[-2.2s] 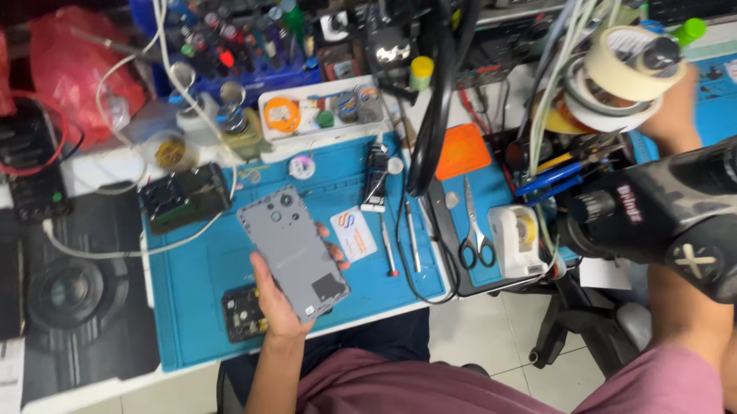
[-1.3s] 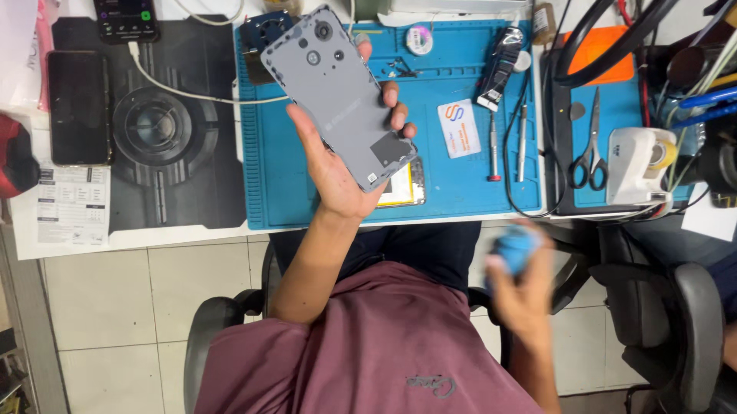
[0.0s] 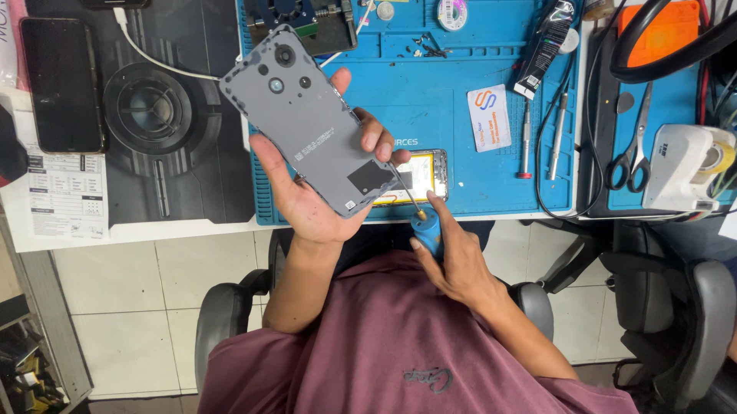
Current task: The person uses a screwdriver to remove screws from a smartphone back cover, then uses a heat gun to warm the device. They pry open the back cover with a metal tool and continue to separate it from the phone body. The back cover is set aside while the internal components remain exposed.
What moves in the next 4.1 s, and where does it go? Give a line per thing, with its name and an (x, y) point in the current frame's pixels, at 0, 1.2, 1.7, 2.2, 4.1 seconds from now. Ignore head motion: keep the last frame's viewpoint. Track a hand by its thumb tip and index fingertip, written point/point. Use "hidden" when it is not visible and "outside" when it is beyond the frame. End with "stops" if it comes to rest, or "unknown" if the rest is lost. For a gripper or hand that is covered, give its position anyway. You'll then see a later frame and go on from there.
gray smartphone back cover: (309, 122) (305, 128) (316, 127) (292, 119) (95, 9)
blue electric tool with thin metal shaft: (426, 232) (435, 230) (438, 225) (429, 226) (435, 173)
left hand: (244, 143)/(341, 85) (279, 134)/(354, 87) (357, 152)/(372, 113) (329, 135)/(335, 103) (119, 27)/outside
right hand: (416, 241)/(436, 192) (425, 238)/(438, 193) (429, 237)/(437, 189) (418, 238)/(414, 167) (424, 184)/(435, 129)

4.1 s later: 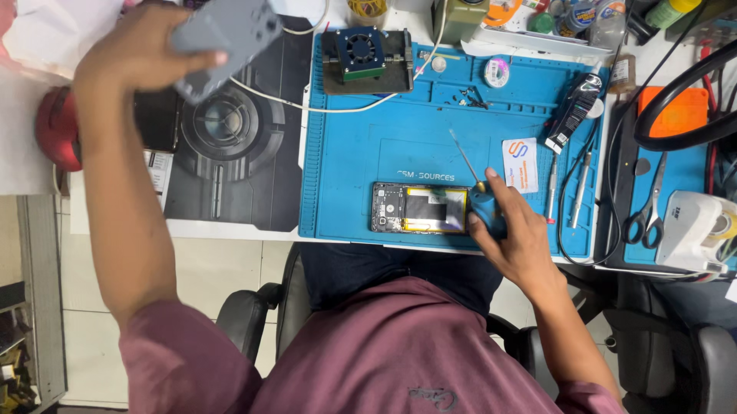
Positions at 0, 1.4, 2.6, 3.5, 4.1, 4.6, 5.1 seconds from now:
gray smartphone back cover: (225, 41) (391, 153) (363, 141) (391, 166) (381, 159) (372, 154) (360, 147)
blue electric tool with thin metal shaft: (485, 207) (480, 211) (466, 228) (481, 198) (474, 223) (471, 230) (462, 243)
left hand: (242, 57)/(224, 15) (400, 178)/(381, 127) (383, 163)/(358, 127) (400, 186)/(389, 150) (391, 180)/(373, 134) (386, 178)/(355, 132) (384, 177)/(343, 135)
right hand: (472, 216)/(492, 170) (474, 227)/(480, 180) (461, 240)/(464, 193) (477, 220)/(485, 168) (473, 239)/(475, 191) (473, 250)/(475, 200) (459, 260)/(459, 213)

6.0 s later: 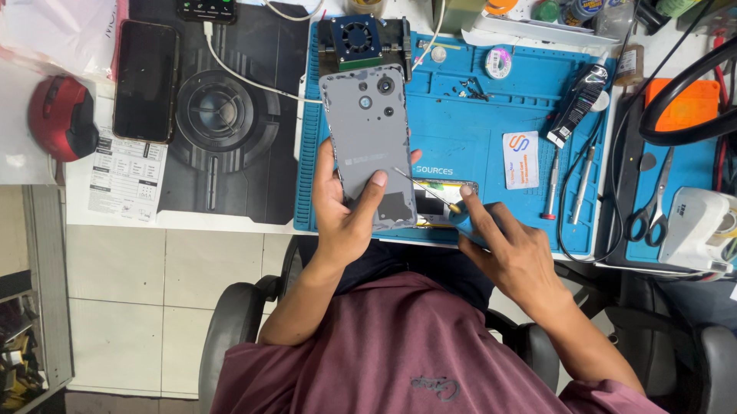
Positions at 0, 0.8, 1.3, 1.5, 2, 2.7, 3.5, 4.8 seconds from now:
gray smartphone back cover: (368, 147) (383, 156) (392, 168) (387, 177) (388, 184) (391, 187) (400, 192) (427, 174)
blue electric tool with thin metal shaft: (465, 221) (476, 211) (483, 202) (476, 210) (479, 213) (479, 212) (482, 211) (499, 176)
left hand: (385, 169)/(369, 131) (394, 177)/(387, 142) (398, 190)/(390, 146) (403, 180)/(394, 141) (406, 172)/(415, 151) (405, 176)/(419, 159) (414, 182)/(424, 157) (441, 164)/(441, 116)
right hand: (464, 238)/(468, 187) (474, 229)/(478, 180) (481, 223)/(485, 173) (475, 227)/(476, 181) (478, 232)/(481, 186) (478, 231)/(482, 184) (477, 227)/(486, 182) (494, 197)/(511, 143)

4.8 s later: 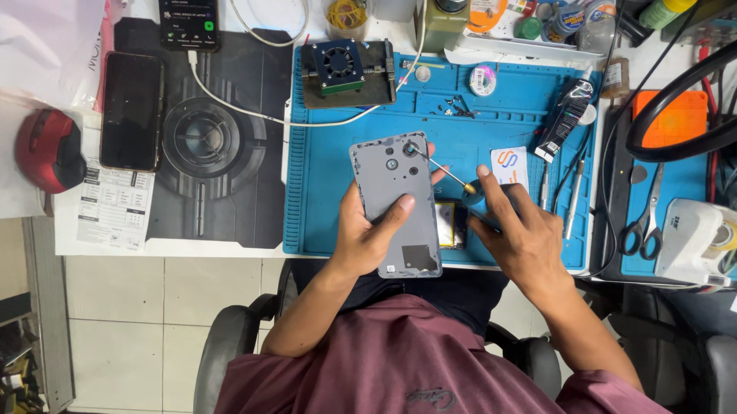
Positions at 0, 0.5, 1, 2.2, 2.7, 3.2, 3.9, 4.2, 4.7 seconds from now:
gray smartphone back cover: (396, 206) (388, 215) (391, 223) (393, 232) (388, 240) (386, 245) (382, 248) (374, 248) (359, 251)
blue electric tool with thin metal shaft: (476, 200) (478, 205) (470, 225) (492, 216) (500, 224) (513, 222) (504, 226) (502, 230) (497, 239)
left hand: (409, 196)/(408, 147) (403, 207)/(401, 154) (406, 216)/(398, 163) (403, 224)/(413, 176) (398, 237)/(398, 164) (399, 239)/(403, 169) (397, 246)/(409, 178) (386, 253)/(411, 184) (373, 261)/(408, 197)
right hand: (473, 220)/(483, 168) (476, 223)/(483, 174) (465, 241)/(478, 192) (488, 231)/(495, 186) (496, 243)/(500, 202) (502, 232)/(517, 190) (501, 241)/(502, 201) (503, 246)/(498, 206) (501, 253)/(488, 220)

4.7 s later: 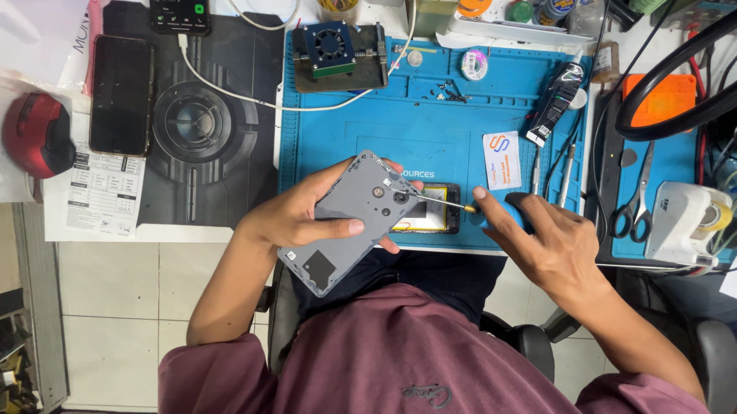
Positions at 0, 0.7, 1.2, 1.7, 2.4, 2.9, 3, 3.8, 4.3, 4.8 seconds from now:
gray smartphone back cover: (347, 222) (341, 220) (343, 222) (306, 162) (297, 171) stops
blue electric tool with thin metal shaft: (486, 214) (485, 218) (485, 220) (491, 234) (458, 278) (451, 287) (451, 287) (451, 296) (457, 266) (469, 252)
left hand: (360, 231)/(395, 168) (354, 230)/(385, 166) (357, 230)/(390, 167) (326, 174)/(311, 128) (419, 222)/(423, 190) (431, 229)/(423, 191) (434, 230)/(431, 197) (434, 228)/(440, 205) (425, 232)/(452, 226) (429, 212)/(451, 212)
right hand: (490, 229)/(476, 194) (485, 233)/(476, 194) (482, 237)/(473, 196) (477, 256)/(468, 193) (455, 297)/(424, 242) (448, 303)/(428, 240) (449, 304)/(429, 240) (461, 316)/(420, 251) (443, 256)/(453, 237) (454, 244)/(473, 217)

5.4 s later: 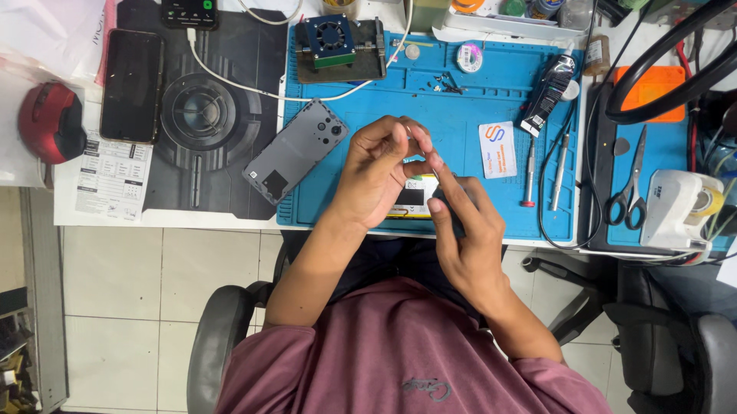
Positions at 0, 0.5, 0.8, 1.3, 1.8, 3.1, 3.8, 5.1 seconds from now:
gray smartphone back cover: (296, 152) (296, 152) (296, 152) (296, 152) (296, 152) (296, 152) (305, 154) (345, 164)
blue electric tool with thin metal shaft: (450, 205) (442, 212) (439, 225) (438, 228) (438, 223) (441, 237) (451, 228) (437, 233)
left hand: (400, 132)/(410, 149) (397, 141)/(411, 153) (396, 141)/(412, 155) (396, 146)/(408, 161) (403, 143)/(418, 149) (381, 164)/(412, 156) (319, 157)/(288, 135) (353, 156)/(350, 117)
right hand: (432, 197)/(436, 157) (432, 208)/(428, 167) (436, 215)/(427, 171) (437, 220)/(424, 177) (440, 218)/(432, 175) (441, 231)/(420, 186) (447, 220)/(425, 178) (427, 249)/(441, 189)

